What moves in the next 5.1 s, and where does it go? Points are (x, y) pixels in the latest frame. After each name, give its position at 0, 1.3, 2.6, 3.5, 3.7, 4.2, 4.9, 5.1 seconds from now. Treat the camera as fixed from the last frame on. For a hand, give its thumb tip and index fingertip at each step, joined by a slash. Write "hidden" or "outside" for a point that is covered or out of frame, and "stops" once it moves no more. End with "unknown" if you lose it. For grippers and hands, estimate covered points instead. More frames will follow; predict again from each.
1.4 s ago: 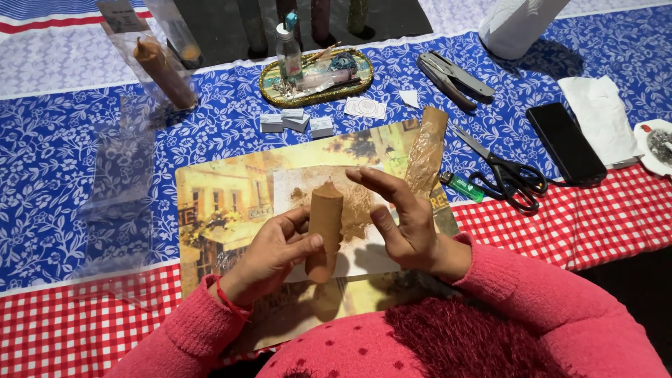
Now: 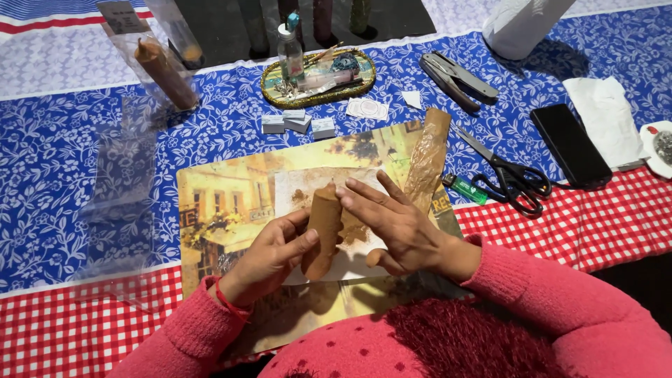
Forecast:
brown powder-coated candle: (322, 231) (309, 218) (262, 201) (307, 195) (308, 198) (299, 194) stops
left hand: (315, 234)/(334, 209) (309, 229)/(317, 199) (266, 221)/(256, 175) (312, 210)/(296, 164) (315, 214)/(297, 172) (312, 209)/(288, 166) (298, 208)/(283, 165) (301, 208)/(286, 166)
right hand: (366, 260)/(346, 197) (361, 234)/(357, 179) (303, 252)/(293, 224) (331, 244)/(324, 170) (331, 244)/(326, 167) (330, 243)/(321, 200) (347, 208)/(316, 210) (350, 201)/(315, 216)

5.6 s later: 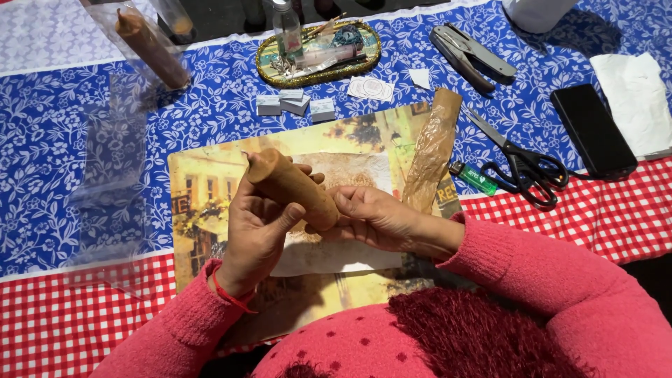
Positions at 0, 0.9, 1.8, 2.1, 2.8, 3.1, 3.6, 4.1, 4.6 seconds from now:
left hand: (300, 209)/(286, 161) (295, 212)/(287, 161) (293, 211)/(272, 156) (294, 213)/(264, 156) (301, 212)/(270, 155) (302, 212)/(268, 158) (305, 213)/(269, 162) (305, 210)/(267, 156) (308, 208)/(269, 154)
right hand: (349, 194)/(316, 208) (336, 206)/(314, 201) (343, 201)/(314, 194) (340, 209)/(315, 196) (343, 200)/(315, 199) stops

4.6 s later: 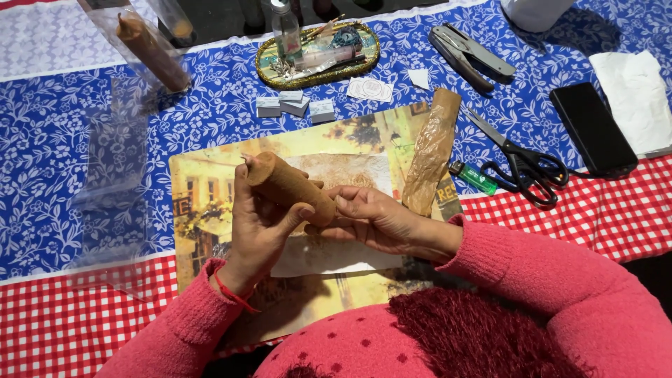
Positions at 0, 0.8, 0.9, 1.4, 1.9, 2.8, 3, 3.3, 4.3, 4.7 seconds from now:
brown powder-coated candle: (293, 190) (311, 197) (311, 195) (308, 195) (305, 196) (303, 196) (298, 195) (291, 190) (284, 196) (281, 200)
left hand: (306, 208)/(268, 154) (332, 226)/(310, 175) (333, 226)/(310, 174) (331, 223)/(317, 186) (325, 217)/(326, 194) (324, 217)/(322, 185) (321, 215)/(318, 182) (322, 221)/(316, 180) (309, 234)/(304, 184) (317, 239)/(315, 185)
right hand: (341, 198)/(315, 199) (339, 198)/(316, 199) (340, 197)/(316, 199) (341, 198)/(320, 198) (347, 193)/(321, 191) (347, 193)/(324, 190) (349, 189)/(328, 189) (341, 191)/(316, 187) (341, 213)/(321, 193) (342, 226)/(335, 198)

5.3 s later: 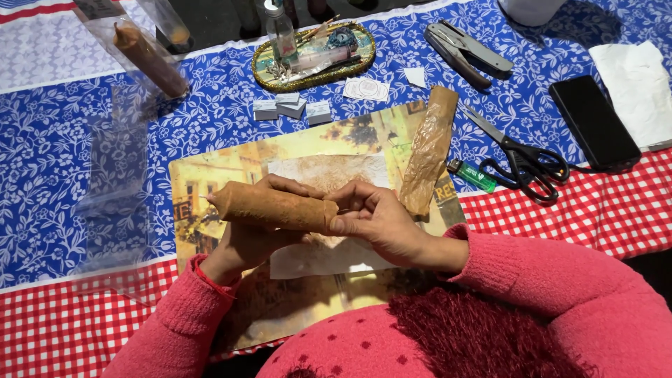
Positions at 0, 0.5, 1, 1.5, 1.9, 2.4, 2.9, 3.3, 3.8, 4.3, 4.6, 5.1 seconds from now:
brown powder-coated candle: (276, 208) (277, 210) (277, 212) (276, 218) (275, 218) (275, 214) (279, 206) (280, 199) (282, 194) (294, 204) (297, 210) (291, 212)
left hand: (312, 236)/(302, 194) (309, 238)/(302, 197) (307, 241)/(302, 198) (309, 240)/(305, 205) (308, 242)/(306, 205) (311, 244)/(303, 202) (309, 245)/(305, 196) (313, 234)/(308, 192) (297, 219)/(308, 190) (301, 218)/(319, 197) (300, 217)/(318, 200) (283, 221)/(316, 208)
right hand: (337, 223)/(330, 201) (334, 230)/(330, 203) (334, 235)/(331, 204) (334, 234)/(326, 199) (333, 236)/(329, 204) (333, 234)/(326, 205) (332, 229)/(327, 204) (333, 220)/(327, 202) (341, 225)/(337, 190) (324, 241)/(324, 205) (322, 247)/(319, 202) (319, 233)/(297, 201)

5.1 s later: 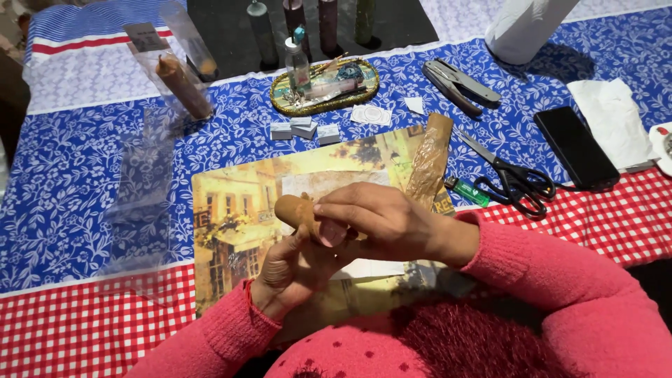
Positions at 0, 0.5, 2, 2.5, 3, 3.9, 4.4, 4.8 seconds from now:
brown powder-coated candle: (311, 218) (318, 220) (333, 212) (332, 214) (328, 218) stops
left hand: (302, 227)/(331, 217) (329, 282)/(334, 279) (321, 236)/(319, 198) (320, 237)/(319, 199) (324, 242)/(322, 203) (325, 251)/(323, 209) stops
right hand: (337, 237)/(320, 205) (337, 240)/(320, 200) (359, 224)/(345, 184) (362, 223)/(347, 187) (351, 234)/(338, 183) (352, 224)/(334, 188) (355, 231)/(334, 182) (353, 226)/(336, 174)

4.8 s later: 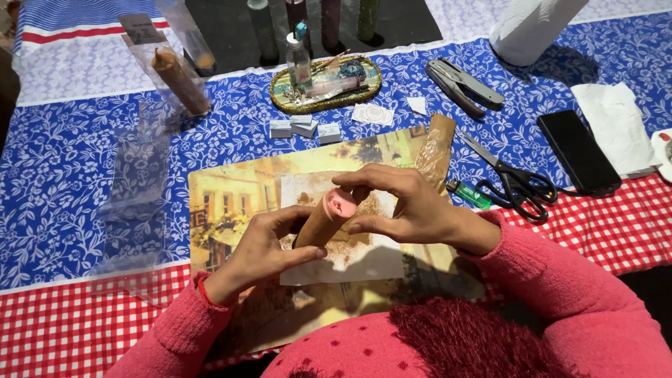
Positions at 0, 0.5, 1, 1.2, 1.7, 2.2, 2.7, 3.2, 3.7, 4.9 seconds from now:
left hand: (320, 256)/(322, 212) (324, 258)/(324, 215) (325, 259)/(324, 216) (324, 258)/(323, 216) (324, 259)/(323, 219) (321, 246)/(310, 208) (327, 249)/(320, 220) (325, 252)/(316, 227) (327, 240)/(316, 211) (237, 219)/(334, 209)
right hand: (351, 232)/(334, 179) (347, 222)/(338, 192) (347, 219)/(337, 192) (347, 218)/(336, 192) (344, 216)/(334, 191) (347, 210)/(340, 192) (359, 219)/(354, 205) (360, 219)/(358, 212) (374, 215)/(367, 208) (334, 263)/(316, 212)

